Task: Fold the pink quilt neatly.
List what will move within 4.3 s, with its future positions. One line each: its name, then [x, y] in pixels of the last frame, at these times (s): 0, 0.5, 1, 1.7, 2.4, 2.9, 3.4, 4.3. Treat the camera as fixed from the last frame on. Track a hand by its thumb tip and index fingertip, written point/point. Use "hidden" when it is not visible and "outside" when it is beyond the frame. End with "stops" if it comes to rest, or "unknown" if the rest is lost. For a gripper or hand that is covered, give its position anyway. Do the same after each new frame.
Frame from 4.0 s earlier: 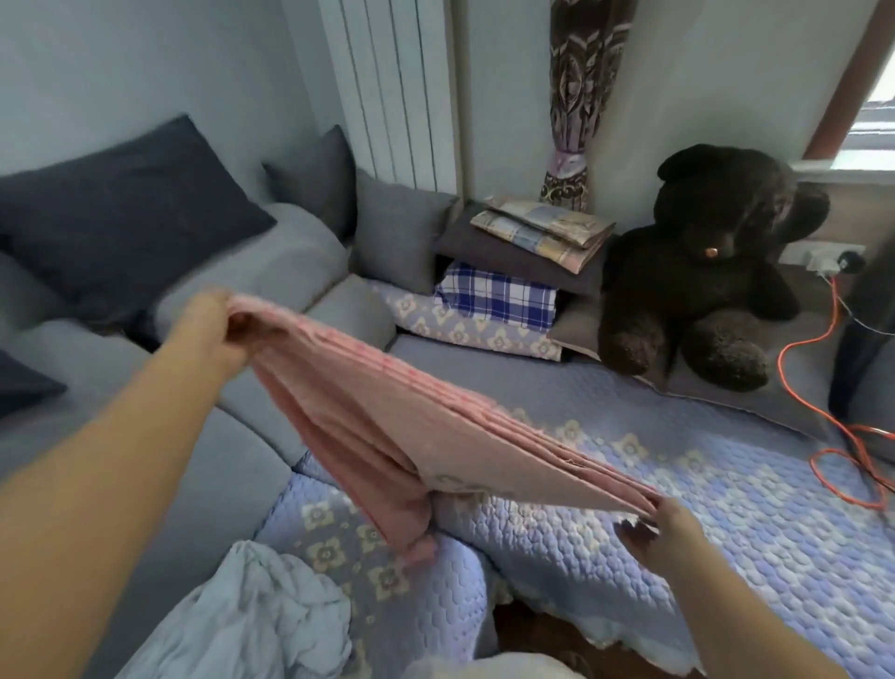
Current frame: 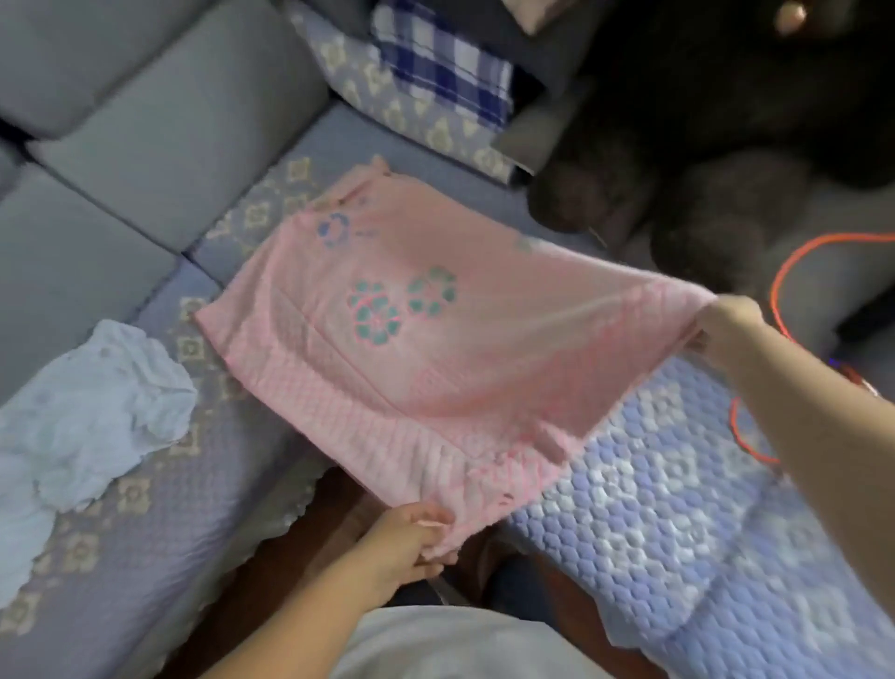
pink floral quilt: [434, 343] [520, 371] [506, 355] [429, 306] [436, 281] [447, 292] [441, 276] [380, 285]
left hand: [440, 540]/[454, 529] [568, 633]/[573, 623] [493, 535]/[507, 538] [331, 250]/[327, 243] [376, 189]/[383, 189] [397, 160]/[397, 178] [397, 173]/[400, 158] [294, 310]/[281, 312]

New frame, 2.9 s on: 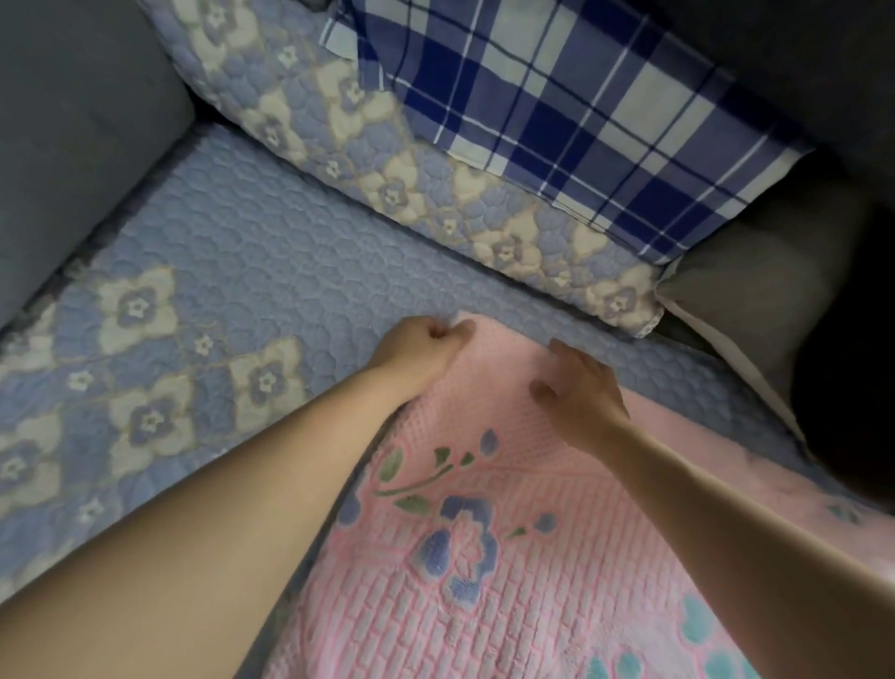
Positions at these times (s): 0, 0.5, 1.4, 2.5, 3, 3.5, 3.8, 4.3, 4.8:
pink floral quilt: [559, 546] [571, 542] [519, 672] outside outside outside outside outside outside
left hand: [471, 321]/[457, 349] [478, 352]/[484, 320] outside outside outside outside outside outside outside
right hand: [538, 380]/[557, 340] [552, 365]/[576, 318] [400, 444]/[399, 391] outside outside outside outside outside outside

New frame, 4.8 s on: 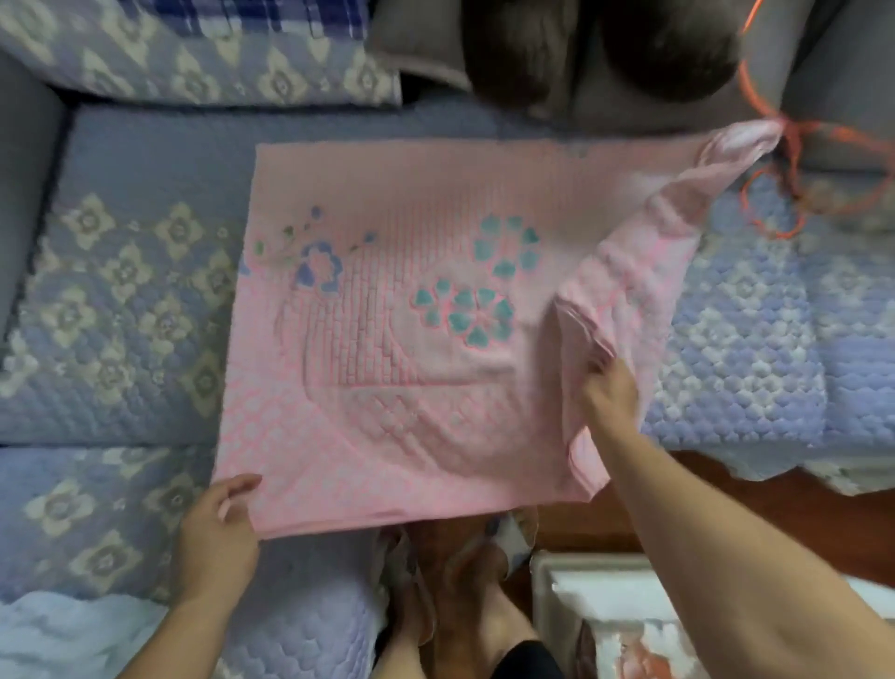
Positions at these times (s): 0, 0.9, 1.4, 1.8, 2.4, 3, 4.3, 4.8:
pink floral quilt: [454, 322] [465, 402] [390, 350] [382, 351] [385, 348] [472, 356] [406, 312] outside
left hand: [236, 509]/[263, 483] [21, 514]/[68, 454] [318, 540]/[302, 523] [298, 572]/[309, 560] [315, 503]/[321, 565] [487, 376]/[513, 368] unknown
right hand: [589, 370]/[588, 357] outside [373, 567]/[360, 610] [255, 614]/[321, 588] [305, 644]/[298, 562] [479, 654]/[536, 587] [869, 542]/[831, 535] unknown

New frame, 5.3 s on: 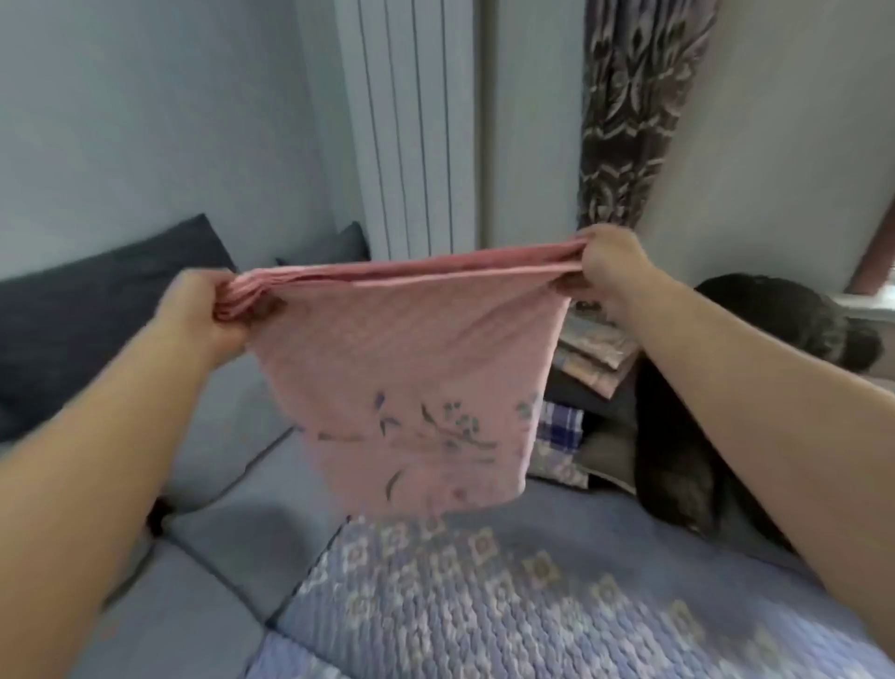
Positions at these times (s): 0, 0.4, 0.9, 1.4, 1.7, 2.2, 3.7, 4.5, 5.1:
pink floral quilt: [413, 378] [500, 519] [621, 630] [615, 652] [615, 652] [564, 623] [533, 603] [531, 615] [542, 626]
left hand: [249, 287]/[265, 275] [437, 653]/[440, 629] outside outside [511, 621]/[497, 593] [460, 608]/[438, 609] [486, 673]/outside outside outside
right hand: [568, 261]/[559, 249] [655, 476]/[625, 466] [796, 590]/[767, 584] [731, 648]/[717, 627] [598, 589]/[595, 561] [533, 514]/[535, 487] outside/[628, 673] outside [690, 595]/[682, 602]

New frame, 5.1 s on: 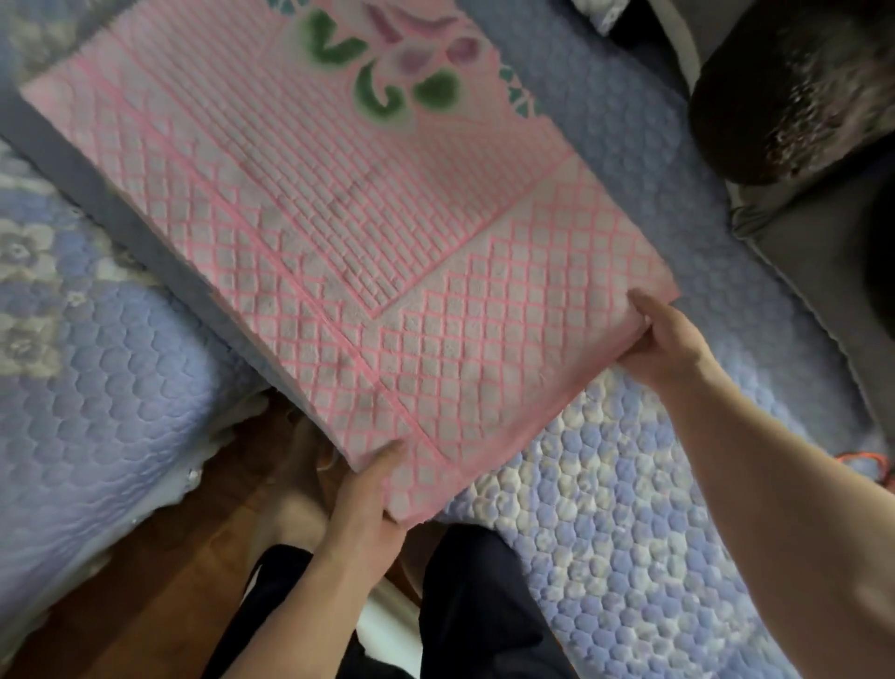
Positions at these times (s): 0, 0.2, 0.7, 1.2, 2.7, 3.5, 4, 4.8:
pink floral quilt: [371, 231] [378, 235] [335, 132] [246, 90] [248, 90] [263, 116] [302, 115] [273, 92]
left hand: [408, 437]/[409, 423] [413, 458]/[423, 458] [233, 358]/[260, 339] [33, 83]/[35, 108] [165, 87]/[146, 46] [178, 89]/[167, 41] outside [269, 58]/[262, 15]
right hand: [630, 295]/[609, 295] [635, 297]/[624, 302] [650, 61]/[653, 67] outside outside [479, 17]/[475, 9] [478, 38]/[491, 63] [397, 2]/outside

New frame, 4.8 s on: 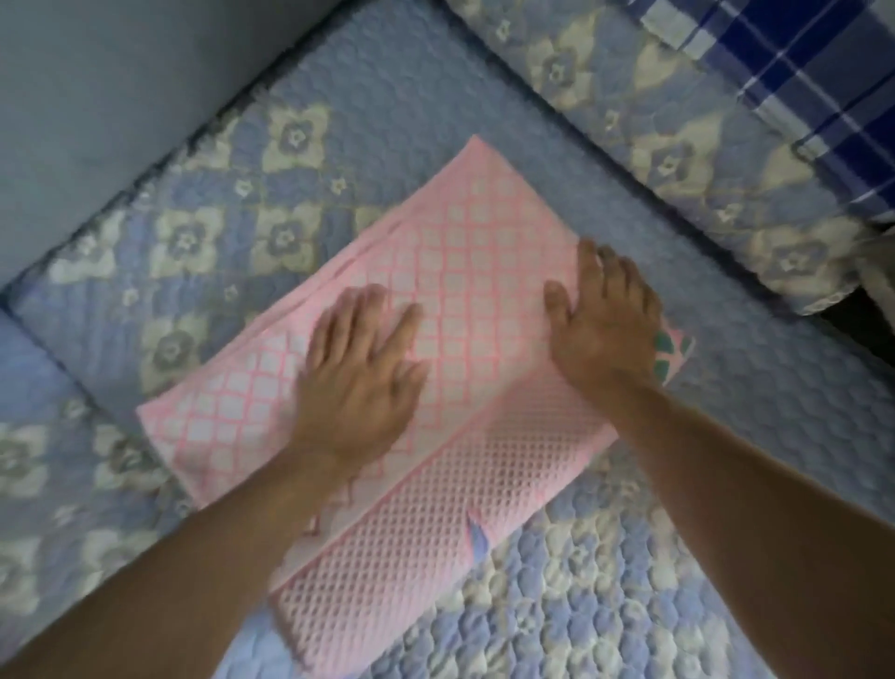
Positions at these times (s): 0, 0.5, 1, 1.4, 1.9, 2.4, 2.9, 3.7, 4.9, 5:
pink floral quilt: [420, 399] [421, 381] [294, 516] [288, 499] [312, 497] [312, 497] [324, 495] [424, 312] [430, 326] [430, 326]
left hand: [417, 364]/[410, 313] [449, 406]/[409, 354] [87, 443]/[195, 422] [196, 495]/[182, 469] [283, 552]/[238, 509] [292, 531]/[260, 489] [221, 386]/[195, 360] [312, 222]/[275, 180] [506, 429]/[478, 341] [505, 427]/[476, 342]
right hand: [557, 289]/[593, 248] [543, 291]/[579, 264] [297, 498]/[294, 324] [241, 590]/[228, 541] [347, 571]/[326, 521] [236, 345]/[256, 295] [403, 525]/[501, 467] [563, 345]/[558, 351] [625, 301]/[585, 334] [600, 302]/[564, 339]

